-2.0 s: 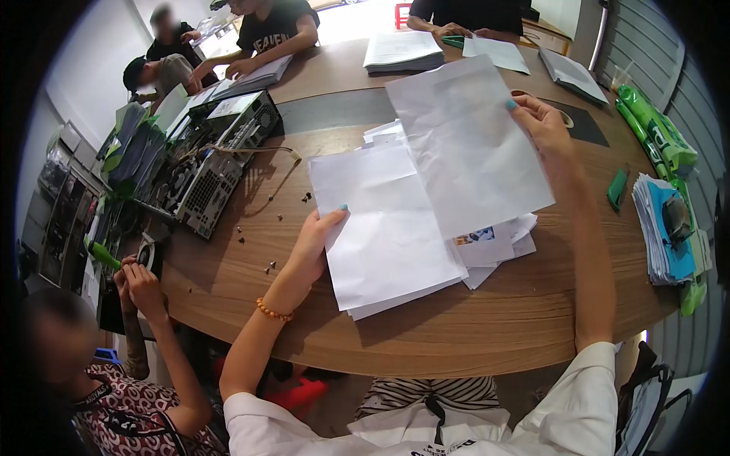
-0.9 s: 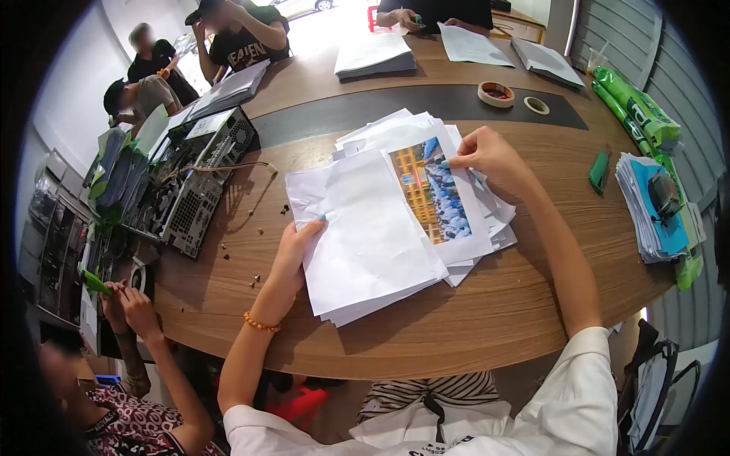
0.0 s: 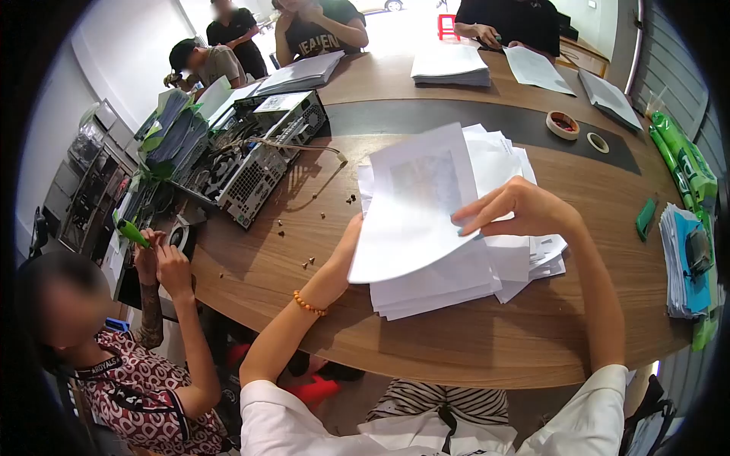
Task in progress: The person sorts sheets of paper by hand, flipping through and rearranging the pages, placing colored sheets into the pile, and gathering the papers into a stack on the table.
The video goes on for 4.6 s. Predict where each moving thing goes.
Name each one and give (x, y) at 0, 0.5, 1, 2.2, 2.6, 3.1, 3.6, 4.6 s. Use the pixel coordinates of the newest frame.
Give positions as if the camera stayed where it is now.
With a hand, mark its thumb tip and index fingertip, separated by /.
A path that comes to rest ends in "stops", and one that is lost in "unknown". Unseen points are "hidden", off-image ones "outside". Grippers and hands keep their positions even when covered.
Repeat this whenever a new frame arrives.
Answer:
stack of white paper sheets: (431, 279) (428, 242) hidden (426, 243) (426, 242) (428, 243) (419, 255) (430, 244)
sheet with color photo: (416, 205) (429, 236) hidden hidden hidden hidden hidden hidden
white paper sheet: (493, 165) (493, 165) (497, 205) (431, 243) (430, 242) (432, 245) hidden hidden
sheet with line drawing: hidden hidden hidden (499, 228) (498, 211) (507, 159) (437, 238) (434, 237)
white paper sheet: hidden hidden hidden hidden hidden hidden (494, 171) (490, 200)
right hand: (485, 231)/(470, 229) (495, 216)/(474, 198) (517, 181)/(526, 182) (486, 169)/(478, 163) (507, 186)/(515, 185) (546, 152)/(541, 150) (508, 239)/(495, 240) (516, 176)/(513, 174)

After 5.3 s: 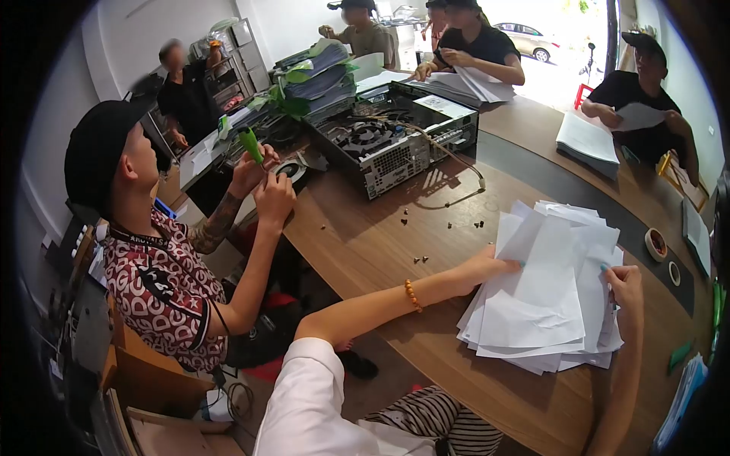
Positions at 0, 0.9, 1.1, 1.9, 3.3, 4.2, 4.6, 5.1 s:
stack of white paper sheets: (527, 291) (532, 295) (531, 296) (531, 293) (524, 310) (527, 295) stops
sheet with line drawing: (534, 279) (535, 291) (535, 291) (534, 289) (520, 316) hidden hidden hidden
white paper sheet: (591, 274) (606, 275) (606, 275) (626, 264) (581, 253) (536, 297) stops
white paper sheet: hidden hidden hidden hidden hidden (593, 273) (592, 269) (607, 262)
left hand: (519, 267)/(522, 258) (521, 264)/(516, 258) (522, 265)/(517, 259) (522, 264)/(519, 257) (515, 240)/(513, 251) (520, 261)/(512, 256) stops
right hand: (609, 266)/(608, 277) (642, 262)/(642, 263) (639, 262)/(638, 263) (652, 245)/(649, 237) (612, 255)/(610, 240) (625, 274)/(629, 286) (623, 267)/(627, 269) (636, 264)/(638, 268)

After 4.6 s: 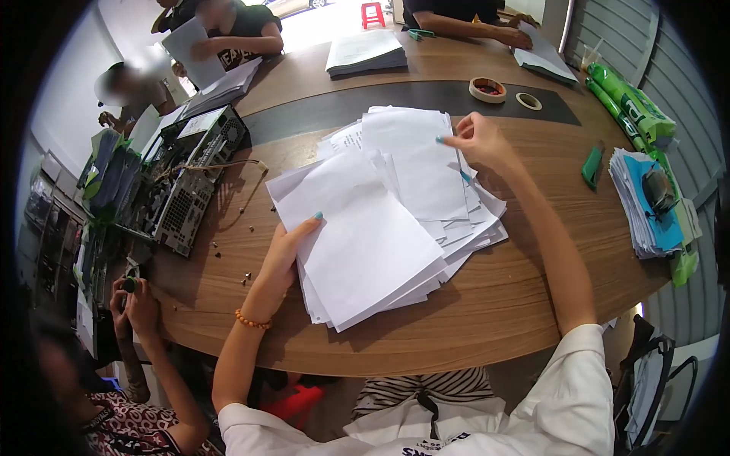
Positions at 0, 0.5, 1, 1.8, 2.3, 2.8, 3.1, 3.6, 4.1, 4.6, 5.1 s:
stack of white paper sheets: (356, 239) (356, 239) (353, 240) (355, 243) (357, 241) (361, 255) (364, 263) (360, 244) stops
white paper sheet: (415, 162) (426, 144) (402, 127) (358, 238) (359, 236) hidden hidden hidden hidden hidden hidden
white sheet with text: hidden hidden hidden (403, 130) (410, 154) (383, 84) (362, 202) (362, 235) stops
white sheet with text: hidden hidden hidden hidden hidden (381, 139) (381, 139) (381, 139) (398, 152) (409, 140) (411, 91)
right hand: (449, 137)/(458, 134) (462, 124)/(469, 125) (448, 93)/(446, 88) (397, 165)/(406, 157) (446, 141)/(453, 145) (439, 111)/(439, 105) (420, 201)/(418, 206) (415, 167)/(400, 154) (425, 156)/(437, 147) (442, 138)/(447, 140) (430, 156)/(422, 139)

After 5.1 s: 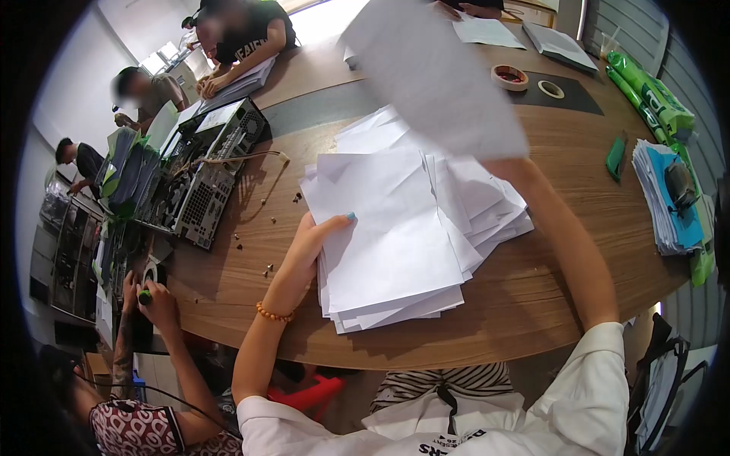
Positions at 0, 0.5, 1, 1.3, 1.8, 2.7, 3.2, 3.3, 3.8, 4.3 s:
white sheet with text: (433, 78) (387, 224) (386, 225) (386, 226) (386, 228) (379, 245) hidden hidden hidden hidden
white paper sheet: hidden hidden (435, 156) (433, 157) (391, 130) (445, 140) (384, 214) (384, 218) (385, 223) hidden
white sheet with text: hidden hidden hidden hidden hidden hidden (435, 147) (435, 147) (439, 168) (431, 132)
left hand: (348, 217)/(346, 209) (336, 201)/(345, 202) (348, 214)/(347, 209) unknown
right hand: (455, 145)/(446, 127) (439, 204)/(433, 217) (450, 138)/(438, 127) (446, 145)/(433, 131) (438, 137)/(429, 135) (478, 70)/(468, 76) (422, 157)/(426, 159) (421, 168)/(425, 172) (457, 136)/(453, 129) (465, 116)/(460, 115)

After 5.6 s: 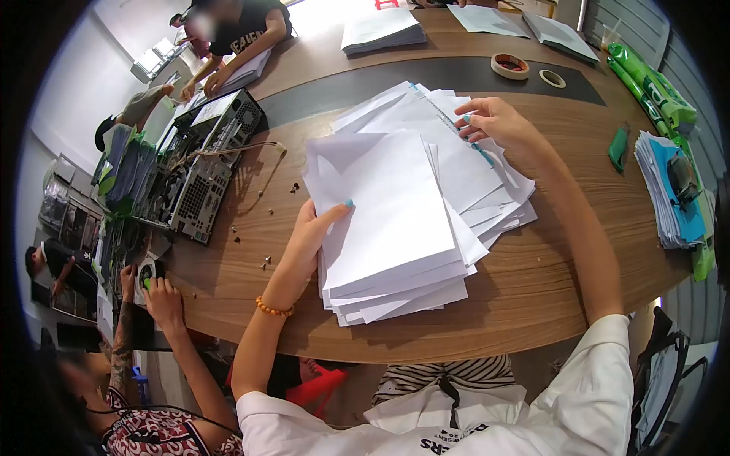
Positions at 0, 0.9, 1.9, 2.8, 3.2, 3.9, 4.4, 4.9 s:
white sheet with printed border: (439, 148) (436, 95) (390, 229) (389, 229) hidden hidden hidden hidden
white sheet with red emblem: hidden hidden (425, 135) (404, 67) (412, 219) (389, 218) (388, 210) (378, 199)
white paper sheet: hidden hidden hidden hidden (395, 115) (417, 129) (414, 108) (440, 75)
left hand: (348, 205)/(346, 198) (347, 205)/(346, 199) (344, 200)/(347, 196) (344, 201)/(347, 196) (335, 190)/(347, 190) (349, 206)/(349, 198) (348, 207)/(349, 198) (334, 200)/(337, 191)
right hand: (471, 120)/(460, 115) (481, 56)/(474, 62) (471, 123)/(461, 128) (471, 79)/(459, 73) (465, 192)/(450, 193) (463, 122)/(454, 115) (461, 118)/(462, 118) (501, 75)/(499, 82)

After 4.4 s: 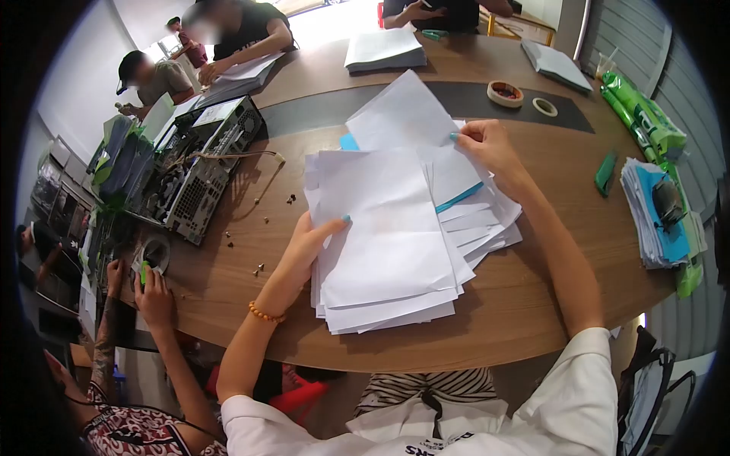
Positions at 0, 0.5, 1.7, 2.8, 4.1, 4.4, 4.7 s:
stack of white paper sheets: (381, 239) (375, 229) (373, 229) (371, 230) (375, 259) (376, 241) (377, 237)
white paper sheet: (413, 131) (440, 101) (371, 214) (371, 225) hidden hidden hidden
plain blue sheet: (456, 198) (456, 198) (414, 151) (415, 149) (372, 215) (371, 227) (371, 226)
left hand: (344, 220)/(345, 212) (332, 213)/(334, 205) (329, 215)/(332, 209) (332, 215)/(333, 207) (311, 194)/(333, 197) (333, 209)/(333, 205) (333, 208)/(335, 205)
right hand: (456, 143)/(457, 142) (497, 104)/(495, 110) (438, 142)/(446, 150) (430, 147)/(439, 148) (404, 194)/(400, 178) (410, 167)/(412, 157) (457, 135)/(459, 131)

